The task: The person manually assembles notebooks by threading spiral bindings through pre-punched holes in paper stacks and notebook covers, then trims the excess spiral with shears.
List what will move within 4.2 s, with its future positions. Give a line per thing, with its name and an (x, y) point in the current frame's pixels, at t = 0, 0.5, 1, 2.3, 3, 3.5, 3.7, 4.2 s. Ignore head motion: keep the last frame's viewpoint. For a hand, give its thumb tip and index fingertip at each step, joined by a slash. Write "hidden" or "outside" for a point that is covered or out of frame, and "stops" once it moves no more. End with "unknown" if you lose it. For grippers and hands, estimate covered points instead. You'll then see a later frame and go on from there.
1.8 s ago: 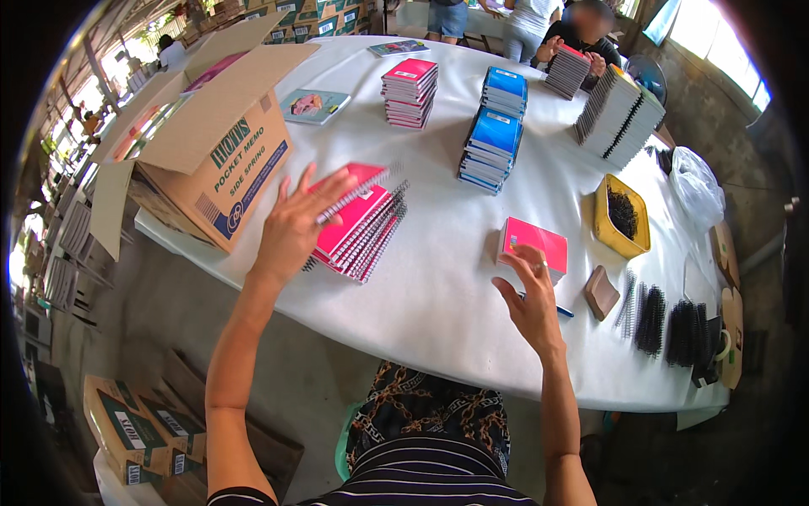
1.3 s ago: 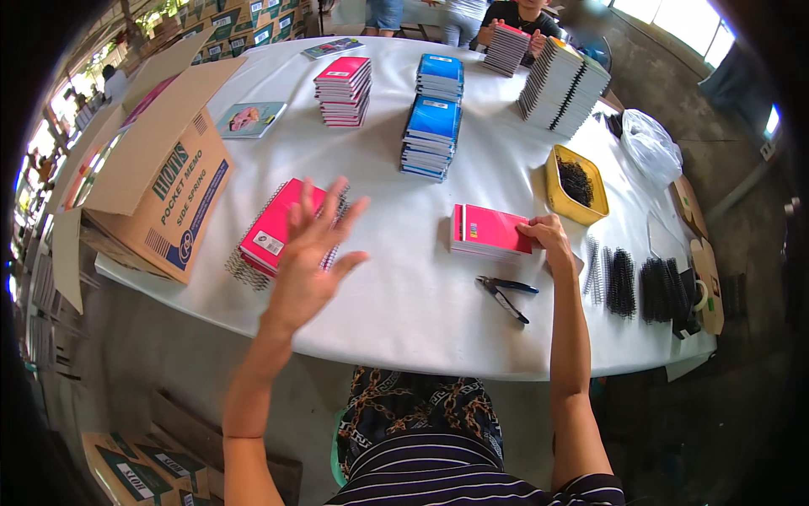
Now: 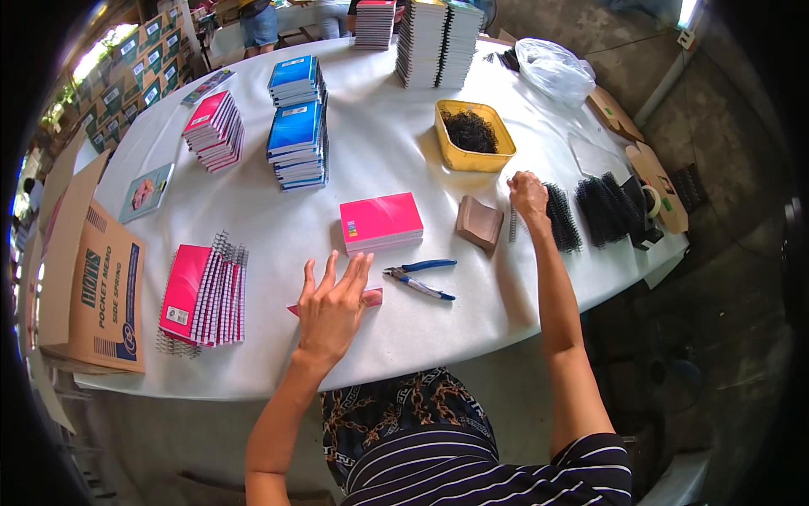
brown block: (479, 221) (479, 221) (479, 221) (436, 251) (378, 273) (367, 267) (362, 265) (340, 279)
black spiral coil: (513, 218) (473, 240) (405, 278) (417, 313) (410, 288) (397, 293) (385, 292) (370, 291)
left hand: (376, 294)/(367, 253) (366, 296)/(369, 251) (374, 293)/(370, 252) (358, 323)/(359, 274) (350, 306)/(351, 261) (343, 301)/(324, 243) (342, 298)/(292, 233) (341, 298)/(290, 236)
right hand: (507, 183)/(515, 184) (427, 252)/(415, 239) (403, 288)/(390, 278) (457, 265)/(430, 247) (411, 277)/(387, 267) (397, 275)/(369, 264) (385, 277)/(367, 264) (382, 273)/(356, 262)

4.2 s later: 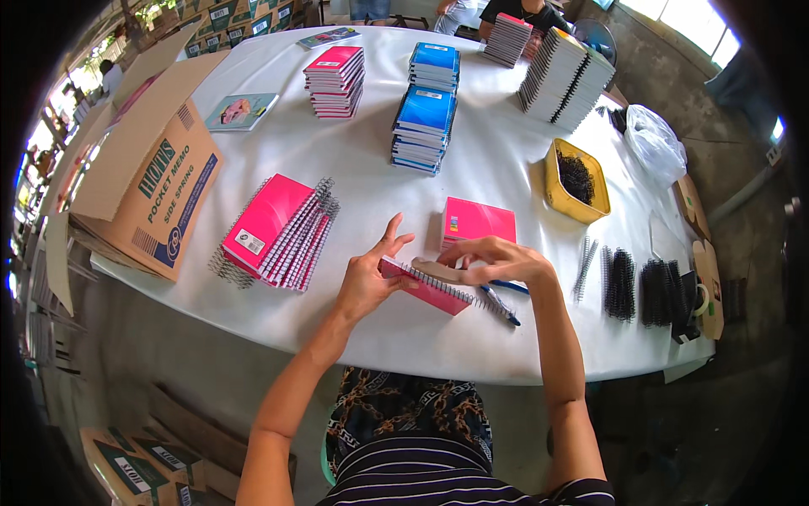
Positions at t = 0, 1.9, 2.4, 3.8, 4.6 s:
pink pocket notebook: (425, 286) (427, 274) (398, 255) (266, 217) (266, 217)
pink pocket notebook: (480, 221) (480, 221) (480, 221) (484, 221) (424, 290)
blue-handled cutting pliers: (502, 297) (442, 330) (455, 310) (503, 297) (503, 297)
brown block: (442, 271) (561, 255) stops
black spiral coil: (451, 291) (433, 264) (419, 247) (290, 228) (290, 228)
left hand: (420, 287)/(394, 210) (424, 286)/(423, 255) (388, 270)/(395, 233) (249, 198)/(239, 157) (429, 298)/(390, 228)
right hand: (477, 279)/(447, 259) (432, 341)/(437, 308) (461, 318)/(448, 303) (504, 226)/(520, 227) (439, 304)/(446, 287)

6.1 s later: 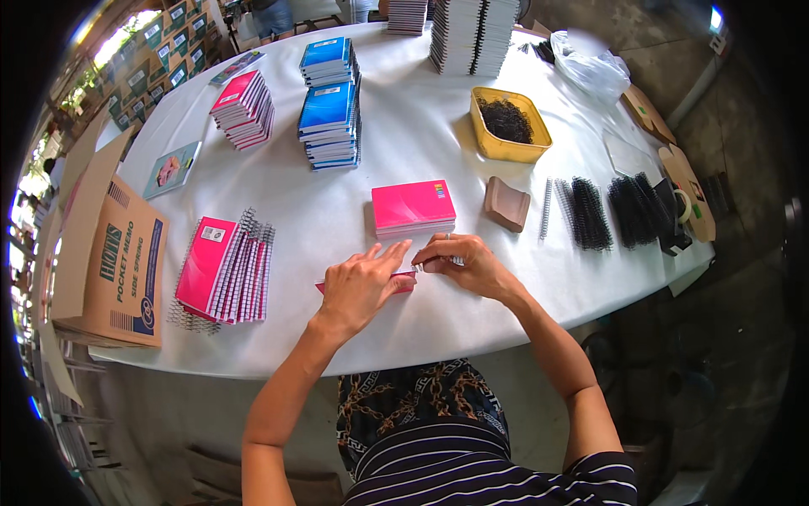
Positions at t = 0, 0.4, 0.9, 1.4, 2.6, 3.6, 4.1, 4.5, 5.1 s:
pink pocket notebook: (367, 283) (365, 284) (367, 283) (365, 288) (363, 293) (361, 290) (362, 287) (347, 276) (344, 261)
blue-handled cutting pliers: (451, 270) (451, 270) (451, 270) (451, 270) (451, 270) (451, 270) (451, 270) (451, 270) (384, 302)
brown block: (506, 204) (506, 204) (506, 204) (506, 204) (383, 269) (351, 271) (329, 270) (493, 209) (498, 218)
black spiral coil: (436, 264) (435, 263) (456, 251) (450, 289) (414, 282) (398, 285) (381, 281) (352, 263) (364, 254)
left hand: (403, 284)/(406, 242) (401, 285)/(405, 246) (403, 284)/(411, 241) (395, 298)/(407, 270) (362, 297)/(363, 251) (358, 293)/(321, 233) (353, 290)/(317, 236) (339, 284)/(339, 255) (366, 285)/(344, 248)
right hand: (424, 270)/(417, 263) (426, 276)/(418, 268) (426, 279)/(427, 263) (449, 261)/(446, 243) (411, 263)/(396, 258) (389, 253)/(378, 253) (365, 263)/(363, 258) (497, 230)/(496, 204) (395, 321)/(381, 294)

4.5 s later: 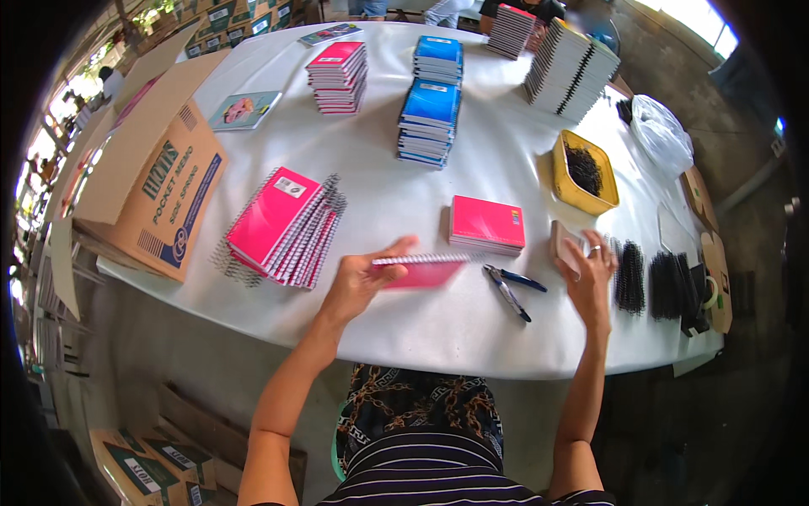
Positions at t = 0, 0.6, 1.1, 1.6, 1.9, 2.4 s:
pink pocket notebook: (418, 271) (416, 255) (400, 243) (268, 214) stops
pink pocket notebook: (487, 221) (487, 221) (487, 221) (487, 221) (498, 217) (461, 261)
blue-handled cutting pliers: (513, 287) (454, 306) (471, 291) (503, 287) stops
black spiral coil: (422, 259) (433, 254) (420, 245) (291, 221) stops
left hand: (405, 277)/(409, 248) (425, 284)/(417, 243) (400, 275)/(399, 227) (284, 286)/(279, 206) (381, 295)/(373, 223) (430, 283)/(435, 258)
right hand: (554, 268)/(560, 244) (446, 327)/(444, 297) (478, 298)/(468, 285) (512, 217)/(527, 206) (521, 212)/(530, 218) (474, 280)/(495, 262)

